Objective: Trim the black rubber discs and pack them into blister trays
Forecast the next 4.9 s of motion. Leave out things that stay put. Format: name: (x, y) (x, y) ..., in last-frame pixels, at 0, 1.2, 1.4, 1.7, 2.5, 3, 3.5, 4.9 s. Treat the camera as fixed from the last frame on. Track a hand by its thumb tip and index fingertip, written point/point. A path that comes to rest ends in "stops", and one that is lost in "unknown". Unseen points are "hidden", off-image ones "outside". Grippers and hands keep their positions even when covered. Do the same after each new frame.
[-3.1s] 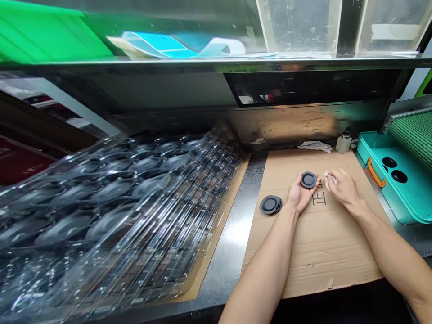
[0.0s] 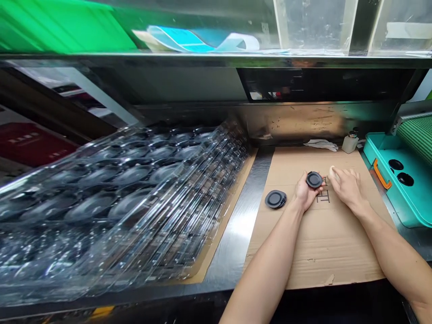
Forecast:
black rubber disc: (314, 180) (326, 178) (323, 177) (321, 178) (322, 180) (313, 218) (281, 198) (335, 263)
black rubber disc stack: (275, 199) (275, 199) (275, 199) (275, 199) (275, 199) (275, 199) (280, 199) (334, 264)
cream half-round sponge: (333, 171) hidden hidden (336, 166) (332, 172) (329, 175) (329, 177) (337, 183)
left hand: (307, 172)/(319, 172) (336, 186)/(318, 157) (336, 185)/(313, 156) (334, 186)/(316, 159) (332, 181)/(324, 173) (322, 230)/(319, 209) (278, 209)/(287, 189) (344, 291)/(346, 251)
right hand: (329, 178)/(330, 171) (333, 179)/(331, 173) (333, 180)/(332, 172) (335, 171)/(335, 163) (329, 183)/(325, 177) (327, 182)/(325, 176) (324, 182)/(323, 176) outside

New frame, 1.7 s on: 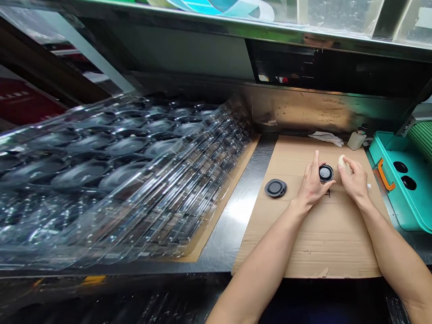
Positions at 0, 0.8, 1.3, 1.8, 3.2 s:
black rubber disc: (325, 173) (326, 175) (312, 213) (282, 188) (333, 259)
black rubber disc stack: (275, 188) (275, 188) (275, 188) (281, 189) (332, 260)
cream half-round sponge: (342, 163) (336, 168) (333, 171) (333, 174) (340, 180)
left hand: (338, 183)/(322, 154) (337, 177)/(329, 168) (320, 225)/(319, 204) (277, 199)/(289, 180) (340, 288)/(345, 249)
right hand: (340, 168)/(341, 159) (331, 179)/(328, 173) (329, 178)/(327, 172) (327, 178)/(326, 172) outside

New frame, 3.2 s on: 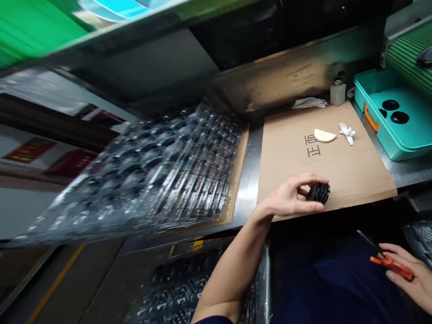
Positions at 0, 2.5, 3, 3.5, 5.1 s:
black rubber disc: (319, 193) hidden hidden outside hidden
black rubber disc stack: (318, 193) hidden hidden outside hidden
orange-handled cutter: (393, 265) outside hidden hidden hidden
left hand: (325, 209)/(330, 185) (335, 233)/(334, 221) (293, 259)/(290, 243) outside (210, 279)/(206, 274)
right hand: (391, 272)/(383, 257) outside unknown

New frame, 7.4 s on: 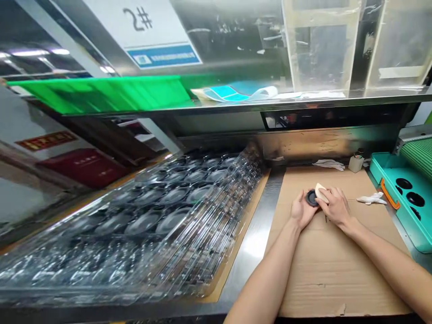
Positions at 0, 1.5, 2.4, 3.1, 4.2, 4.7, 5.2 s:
black rubber disc: (312, 198) (304, 201) (315, 197) (316, 201) (321, 211) stops
cream half-round sponge: (321, 192) (306, 208) (315, 207) (316, 204) (327, 195) stops
white cloth-wrapped trimming tool: (372, 199) (372, 199) (372, 199) (372, 199) (323, 199) stops
left hand: (307, 191)/(311, 191) (298, 197)/(306, 195) (311, 190)/(320, 190) (313, 193)/(321, 192) (314, 192)/(329, 209) (315, 191)/(328, 211) (319, 192)/(329, 213)
right hand: (320, 200)/(319, 191) (308, 216)/(304, 208) (316, 211)/(311, 203) (319, 208)/(316, 201) (324, 202)/(322, 203) (325, 202)/(325, 205) (326, 203)/(327, 207)

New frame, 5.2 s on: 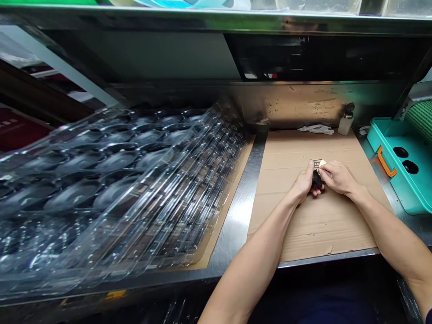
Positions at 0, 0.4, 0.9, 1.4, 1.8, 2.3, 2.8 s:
black rubber disc: (317, 180) (318, 182) (318, 181) (304, 173) (304, 165) (308, 166) (312, 166)
cream half-round sponge: (322, 164) (322, 164) (322, 164) (322, 164) (325, 164) (305, 172) (324, 163)
white cloth-wrapped trimming tool: (320, 169) (321, 170) (321, 170) (341, 159) (358, 166) stops
left hand: (313, 159)/(323, 181) (318, 161)/(324, 184) (316, 161)/(324, 183) (297, 159)/(315, 171) (296, 158)/(310, 159) (298, 161)/(309, 161) (323, 171)/(306, 148)
right hand: (321, 171)/(321, 175) (321, 172)/(322, 177) (320, 173)/(320, 177) (338, 159)/(339, 166) (323, 170)/(323, 165) (312, 179)/(308, 173) (325, 171)/(324, 166)

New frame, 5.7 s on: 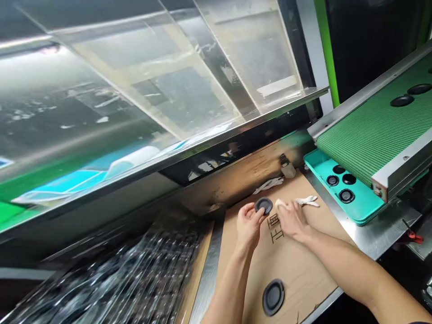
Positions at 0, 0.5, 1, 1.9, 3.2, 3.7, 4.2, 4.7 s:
black rubber disc: (263, 207) (260, 232) (264, 225) (264, 231) (268, 229) (270, 233) (261, 232) (256, 231)
cream half-round sponge: (279, 204) (253, 227) (257, 224) (258, 232) hidden (269, 223) stops
white cloth-wrapped trimming tool: (307, 201) (307, 201) (307, 201) (307, 201) (278, 211) (272, 222) (285, 207) hidden
left hand: (267, 208)/(257, 205) (253, 222)/(265, 218) (258, 221)/(265, 215) (261, 222)/(268, 216) (252, 220)/(275, 220) (259, 218)/(279, 222) (247, 220)/(270, 217) (270, 229)/(241, 215)
right hand: (280, 215)/(279, 209) (266, 233)/(262, 220) (271, 231)/(266, 220) (270, 224)/(271, 217) (274, 210)/(277, 210) (270, 223)/(273, 225) (279, 206)/(283, 206) (289, 199)/(293, 192)

